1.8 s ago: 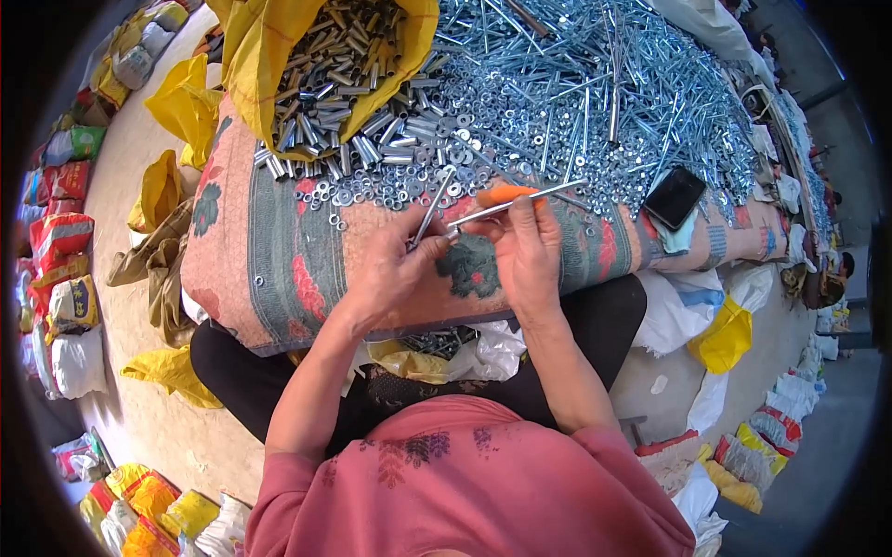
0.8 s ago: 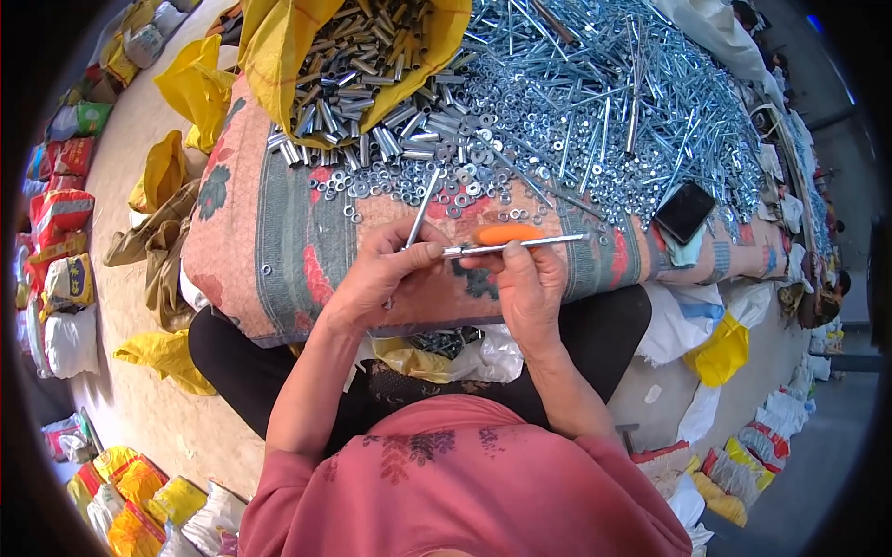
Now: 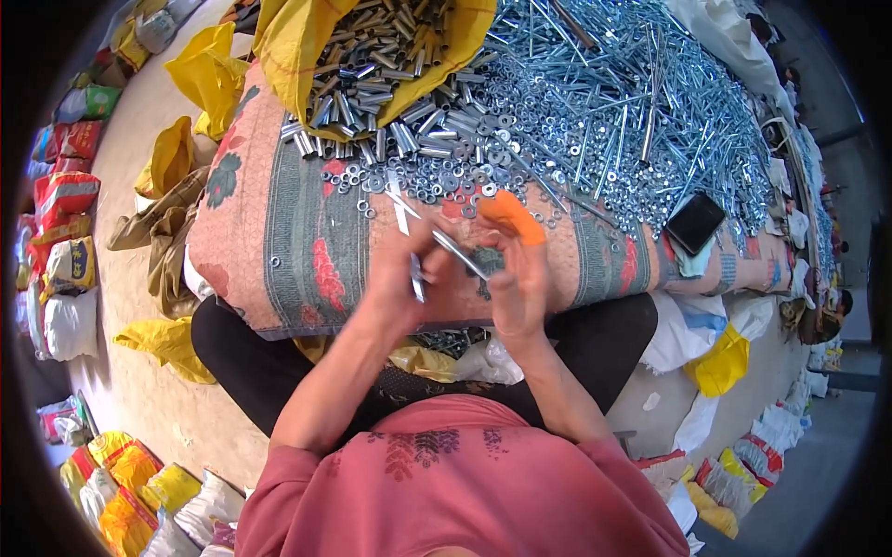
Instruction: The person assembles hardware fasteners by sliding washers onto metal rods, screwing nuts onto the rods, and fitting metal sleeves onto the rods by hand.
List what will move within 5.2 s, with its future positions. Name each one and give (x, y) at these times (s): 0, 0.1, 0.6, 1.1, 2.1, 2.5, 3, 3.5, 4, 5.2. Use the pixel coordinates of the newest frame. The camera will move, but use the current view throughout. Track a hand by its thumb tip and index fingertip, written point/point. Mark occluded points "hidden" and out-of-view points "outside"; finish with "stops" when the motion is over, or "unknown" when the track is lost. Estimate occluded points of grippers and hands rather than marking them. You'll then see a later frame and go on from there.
threaded metal rod: (407, 240) (447, 270) (395, 122) (395, 149) (419, 216) (395, 215) (407, 220) (432, 234) (453, 242) (448, 240)
threaded metal rod: (438, 235) (439, 216) (380, 123) (370, 157) (409, 237) (386, 235) (393, 233) (414, 245) (433, 253) (429, 256)
threaded metal rod: hidden hidden hidden (461, 218) (419, 206) (429, 201) (446, 208) (473, 241) (493, 255) (488, 246)
short metal sleeve: hidden hidden hidden (416, 181) (445, 252) (417, 257) hidden hidden hidden hidden
left hand: (441, 225)/(458, 240) (464, 243)/(476, 249) (388, 151)/(362, 147) (404, 165)/(405, 177) (435, 223)/(443, 231) (418, 236)/(418, 223) (428, 244)/(429, 251) (445, 267)/(440, 267) (463, 278)/(462, 282) (461, 276)/(457, 278)
right hand: (486, 267)/(489, 203) (469, 248)/(476, 195) (570, 172)/(582, 135) (502, 248)/(492, 227) (478, 206)/(481, 194) (484, 200)/(482, 193) (462, 197)/(463, 187) (509, 205)/(500, 195) (533, 219)/(529, 208) (582, 191)/(587, 187)

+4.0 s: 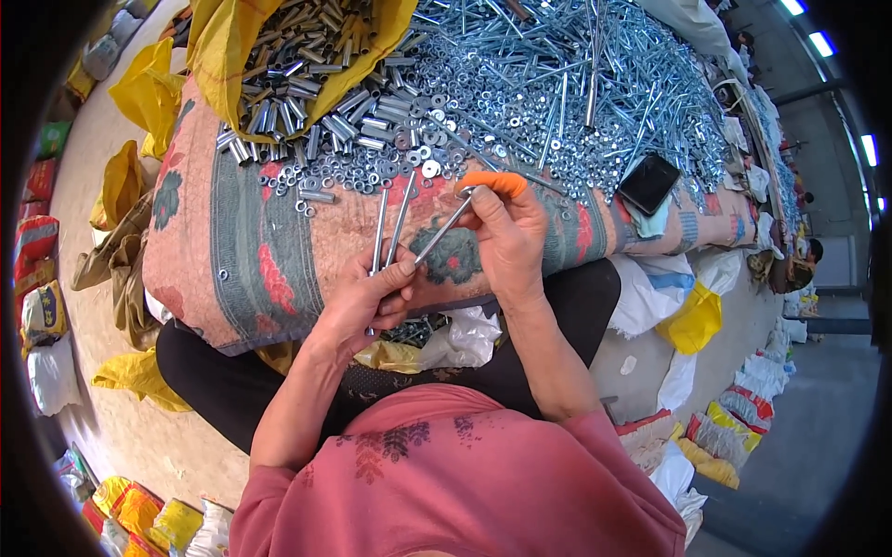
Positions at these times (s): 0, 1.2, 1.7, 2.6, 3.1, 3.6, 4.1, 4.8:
threaded metal rod: (440, 234) (435, 226) (444, 231) (470, 236) (472, 238) (471, 243) (482, 251) hidden
left hand: (412, 261)/(413, 266) (410, 259)/(407, 262) (415, 265)/(412, 270) (408, 270)/(411, 276) (411, 269)/(410, 269) (412, 269)/(411, 269) (421, 277)/(419, 277) (401, 265)/(417, 263)
right hand: (478, 192)/(472, 182) (531, 161)/(536, 157) (525, 152)/(526, 149) (453, 257)/(446, 232) (476, 237)/(466, 213) (480, 238)/(469, 218) (491, 231)/(468, 215) (459, 237)/(451, 218)

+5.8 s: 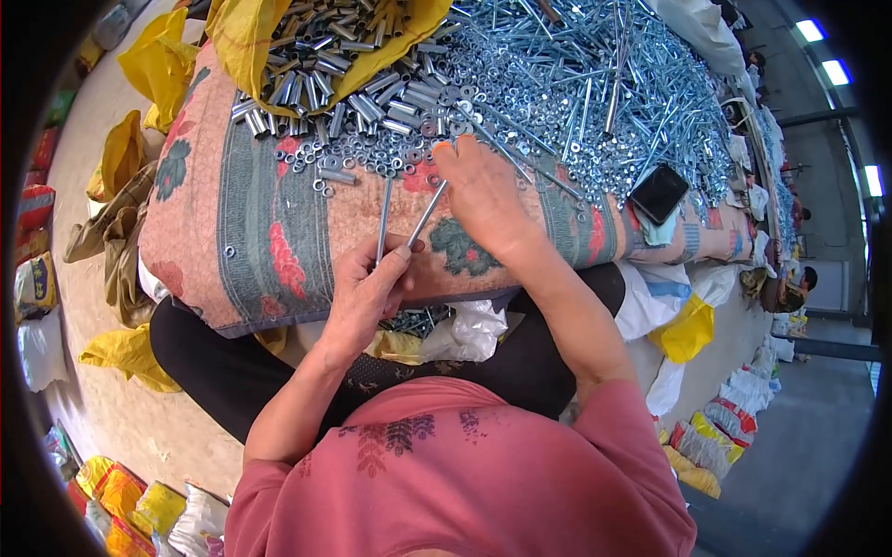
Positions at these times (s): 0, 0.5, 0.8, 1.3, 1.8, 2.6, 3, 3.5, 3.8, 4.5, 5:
threaded metal rod: (422, 223) (434, 230) (437, 241) (441, 238) (445, 239) (457, 246) (461, 265) (456, 268) (476, 253) (471, 259) (468, 265)
threaded metal rod: (382, 228) (387, 234) (389, 238) (389, 236) (395, 235) (405, 241) (411, 249) (412, 248) (392, 249) (383, 248) (379, 253)
flat metal washer: (464, 175) (464, 196) (457, 215) (424, 260) (429, 258) (436, 267) (440, 284) hidden hidden hidden hidden
small hex nut: hidden hidden hidden hidden hidden (492, 214) (496, 239) (474, 255) (460, 265) (456, 268) (448, 274)
left hand: (404, 251)/(417, 251) (413, 258)/(419, 260) (416, 264)/(422, 269) (417, 264)/(417, 271) (421, 261)/(422, 268) (427, 270)/(423, 279) (428, 284)/(426, 292) (424, 287)/(428, 292) (414, 284)/(421, 281) (414, 274)/(405, 275) (411, 282)/(405, 281)
right hand: (453, 168)/(451, 161) (465, 199)/(457, 187) (476, 219)/(482, 203) (580, 174)/(585, 170) (567, 161)/(572, 156) (496, 226)/(499, 208) (498, 247)/(496, 227) (445, 283)/(437, 266) (472, 266)/(464, 249) (469, 254)/(464, 224) (483, 266)/(473, 237)

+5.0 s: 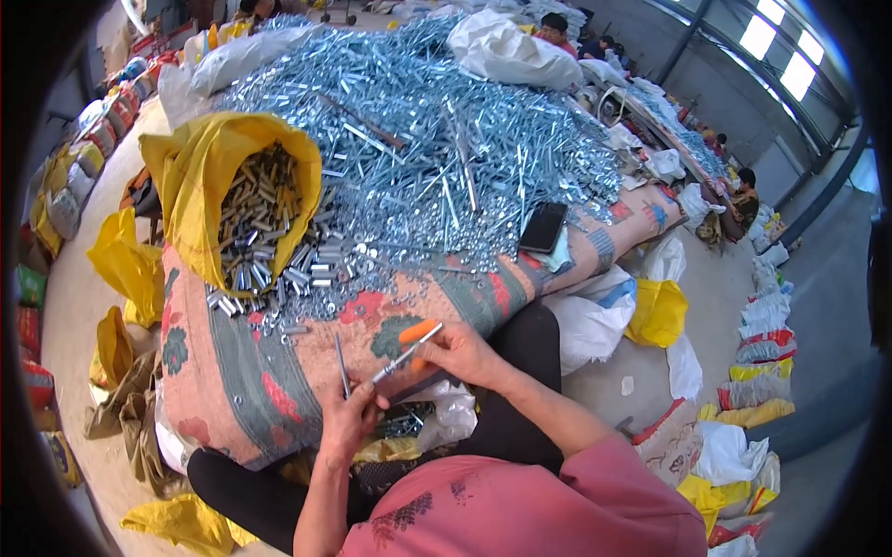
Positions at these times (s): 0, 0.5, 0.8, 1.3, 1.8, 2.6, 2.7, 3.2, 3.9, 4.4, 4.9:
threaded metal rod: (407, 354) (399, 342) (392, 335) (435, 354) hidden hidden hidden hidden hidden hidden hidden
threaded metal rod: (343, 369) (339, 363) (341, 364) (368, 367) (329, 351) (353, 294) (346, 297) (367, 326) (370, 340) (371, 342) (379, 346)
flat metal washer: (362, 311) (362, 311) (362, 311) (362, 311) (361, 300) (364, 312) (362, 321) (381, 306) (372, 327) hidden hidden
small hex nut: (393, 365) (387, 353) (384, 349) (422, 367) hidden hidden hidden hidden hidden hidden hidden
left hand: (373, 382)/(370, 384) (374, 376)/(373, 378) (375, 377)/(374, 381) (381, 380)/(385, 376) (341, 357)/(359, 354) (354, 312)/(351, 321) (356, 318)/(355, 330) (365, 350)/(372, 342) (368, 364)/(371, 358) (369, 363)/(372, 366) (378, 371)/(375, 376)
right hand: (413, 349)/(401, 332) (418, 332)/(404, 324) (412, 345)/(400, 341) (423, 360)/(424, 362) (369, 302)/(371, 293) (371, 313)/(365, 306) (367, 321)/(362, 314) (385, 304)/(386, 304) (388, 320)/(384, 309) (434, 244)/(440, 241) (391, 320)/(386, 311)

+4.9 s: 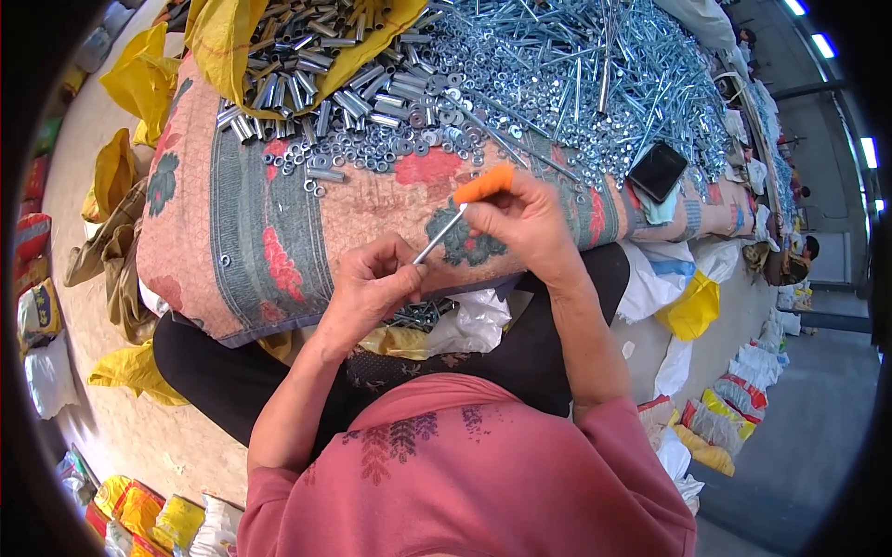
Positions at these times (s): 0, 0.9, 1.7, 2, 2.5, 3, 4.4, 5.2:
threaded metal rod: (438, 238) (472, 226) (473, 233) (478, 232) (489, 263) hidden hidden hidden
threaded metal rod: (577, 91) (577, 91) (577, 91) (577, 91) (577, 91) (575, 89) (438, 234) (389, 239)
short metal sleeve: (326, 174) (326, 174) (326, 174) (326, 174) (326, 174) (327, 173) (379, 225) (419, 249)
small hex nut: (464, 206) (465, 232) (448, 251) (447, 250) (457, 290) hidden hidden hidden
left hand: (424, 269)/(417, 273) (422, 258)/(432, 283) (421, 260)/(439, 279) (421, 256)/(438, 279) (438, 302)/(429, 280) (318, 181)/(324, 166) (390, 233)/(389, 214) (406, 245)/(414, 240)
right hand: (467, 211)/(463, 195) (472, 222)/(459, 194) (477, 220)/(458, 199) (459, 246)/(448, 226) (467, 278)/(457, 272) (572, 100)/(583, 94) (498, 265)/(470, 243) (436, 241)/(429, 211)

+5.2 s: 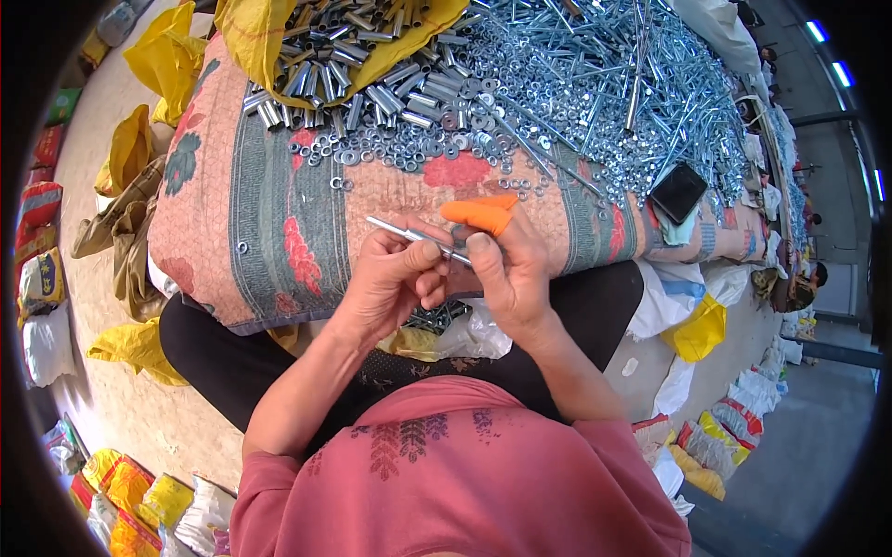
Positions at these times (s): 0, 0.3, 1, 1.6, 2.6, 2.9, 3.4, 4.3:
threaded metal rod: (418, 240) (407, 209) (467, 123) (463, 162) (469, 229) (480, 230) (485, 229) (492, 243)
left hand: (433, 246)/(440, 242) (443, 220)/(447, 234) (478, 160)/(465, 166) (436, 202)/(441, 211) (442, 251)/(447, 250) (448, 252)/(449, 232) (454, 252)/(454, 270) (450, 245)/(464, 240)
right hand: (463, 245)/(458, 214) (489, 177)/(493, 164) (487, 167)/(484, 160) (506, 183)/(499, 178) (499, 204)/(477, 201) (579, 186)/(581, 167) (584, 176)/(580, 172) (504, 236)/(497, 212)

